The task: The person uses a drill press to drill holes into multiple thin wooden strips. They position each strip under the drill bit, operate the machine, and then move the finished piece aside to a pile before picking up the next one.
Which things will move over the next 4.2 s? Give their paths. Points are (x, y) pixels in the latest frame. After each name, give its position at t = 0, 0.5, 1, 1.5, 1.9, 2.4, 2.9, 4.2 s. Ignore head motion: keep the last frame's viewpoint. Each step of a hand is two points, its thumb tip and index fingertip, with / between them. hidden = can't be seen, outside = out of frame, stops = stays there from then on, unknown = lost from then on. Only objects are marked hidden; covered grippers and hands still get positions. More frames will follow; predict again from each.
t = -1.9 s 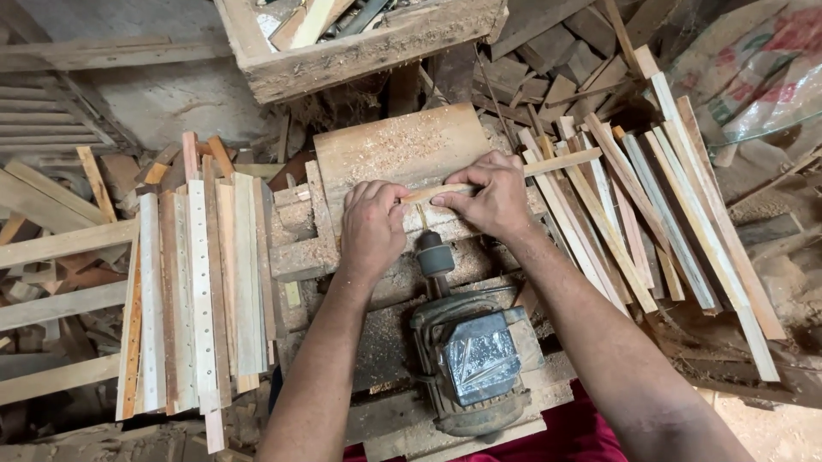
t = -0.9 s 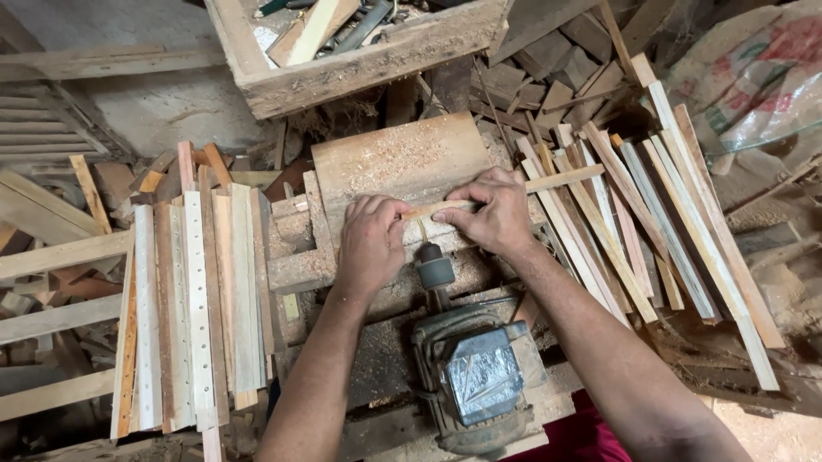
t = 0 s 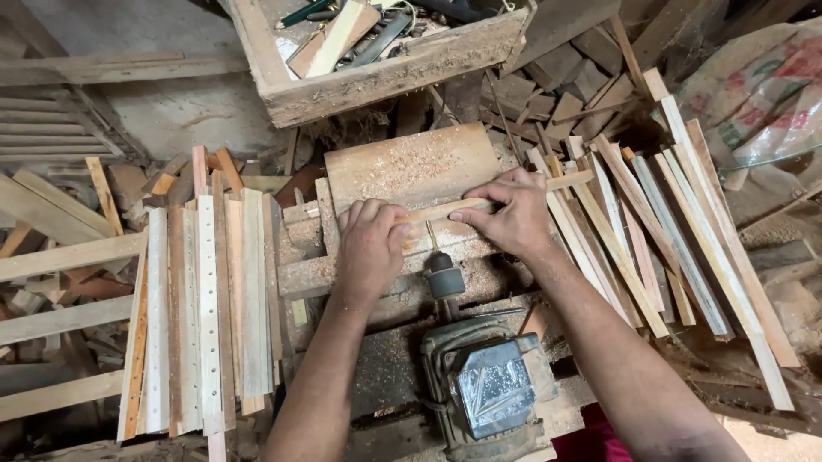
pale wooden strip with orange-brown edge: (478, 203) (481, 205) (482, 209) (487, 214) (466, 205) (466, 208) (465, 212) (450, 211)

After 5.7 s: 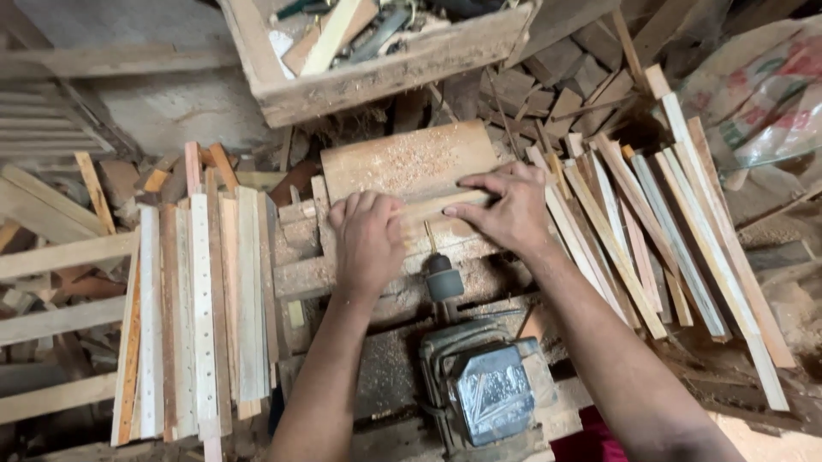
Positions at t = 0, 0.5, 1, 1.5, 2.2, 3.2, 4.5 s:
pale wooden strip with orange-brown edge: (430, 207) (433, 215) (432, 216) (433, 218) (429, 228) (428, 220) (410, 218)
left hand: (399, 223)/(398, 212) (404, 229)/(400, 221) (403, 234)/(401, 225) (404, 234)/(401, 227) (405, 240)/(404, 235) (397, 236)/(398, 227) (403, 229)/(403, 219)
right hand: (451, 210)/(465, 187) (453, 220)/(468, 204) (453, 222)/(468, 207) (454, 222)/(469, 209) (457, 230)/(474, 217) (449, 224)/(464, 209) (448, 220)/(458, 202)

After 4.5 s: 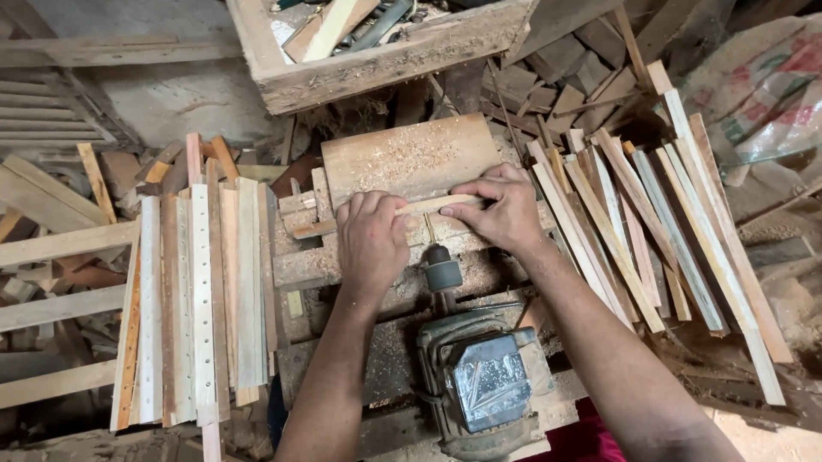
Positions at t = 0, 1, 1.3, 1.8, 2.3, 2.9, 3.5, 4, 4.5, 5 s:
pale wooden strip with orange-brown edge: (408, 209) (404, 218) (406, 224) (387, 214) (385, 220) (387, 229) (366, 218) (367, 224) (368, 232) (348, 220)
right hand: (447, 211)/(457, 194) (443, 215)/(455, 201) (446, 221)/(456, 207) (447, 211)/(452, 196) (446, 215)/(452, 200) (450, 224)/(457, 211) (449, 212)/(453, 196) (448, 215)/(452, 199) (450, 219)/(452, 205) (443, 212)/(443, 196)

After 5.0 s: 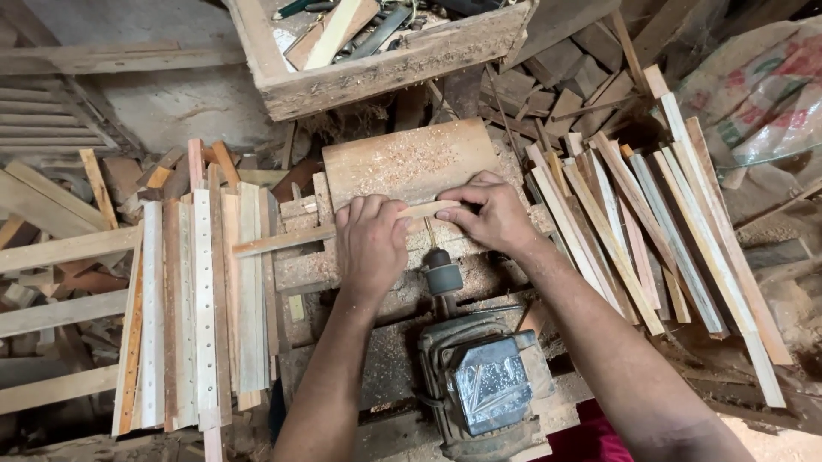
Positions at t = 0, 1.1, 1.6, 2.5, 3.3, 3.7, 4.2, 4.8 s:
pale wooden strip with orange-brown edge: (348, 226) (346, 238) (339, 233) (327, 237) (327, 241) (348, 228) (205, 287) (151, 324)
left hand: (405, 221)/(401, 212) (405, 225)/(404, 222) (394, 223)/(393, 215) (399, 226)/(403, 220) (399, 227)/(406, 225) (353, 243)/(335, 231) (220, 342)/(199, 334) (169, 363)/(142, 362)
right hand: (442, 216)/(442, 201) (442, 222)/(442, 207) (442, 211)/(441, 189) (441, 219)/(440, 207) (441, 223)/(440, 211) (446, 189)/(445, 176) (195, 264)/(217, 268) (157, 307)/(192, 299)

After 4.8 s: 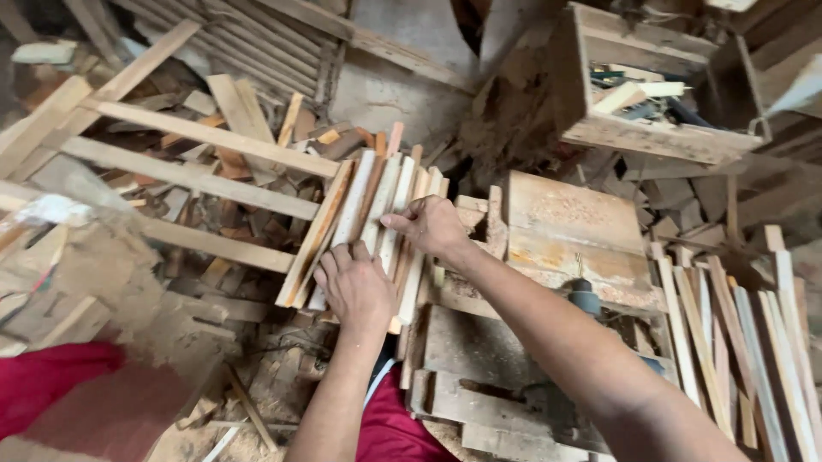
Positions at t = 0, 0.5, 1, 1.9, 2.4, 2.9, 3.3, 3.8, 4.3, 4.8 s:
pale wooden strip with orange-brown edge: (374, 228) (391, 236) stops
yellowish wooden strip: hidden hidden (749, 345) (707, 277) (643, 252) (656, 255) (663, 257) (664, 259) (653, 249) (664, 258)
left hand: (377, 261)/(361, 252) (634, 272)/(633, 249) (737, 357)/(739, 331) (601, 234)/(594, 206) (560, 247)/(557, 233) (567, 248)/(572, 236) (574, 249)/(574, 237) (576, 248)/(573, 241) (561, 240)/(566, 234) (570, 247)/(575, 234)
right hand: (385, 218)/(400, 226) (643, 268)/(642, 266) (719, 372)/(728, 372) (689, 290)/(688, 275) (619, 263)/(619, 246) (600, 258)/(610, 246) (604, 258)/(614, 247) (604, 259)/(613, 251) (609, 257)/(623, 244) (607, 257)/(626, 246)

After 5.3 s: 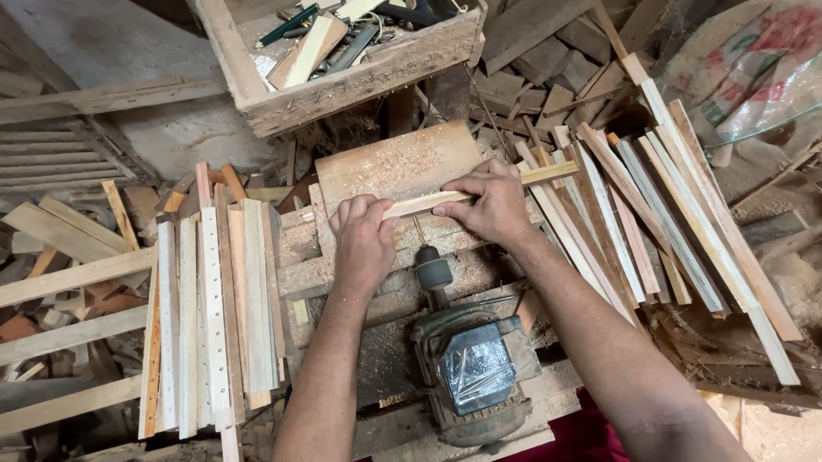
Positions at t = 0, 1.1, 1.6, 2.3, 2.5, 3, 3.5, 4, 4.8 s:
yellowish wooden strip: (465, 191) (454, 193) (453, 196) (449, 198) (439, 197) (438, 200) (441, 206) (424, 204) (418, 205)

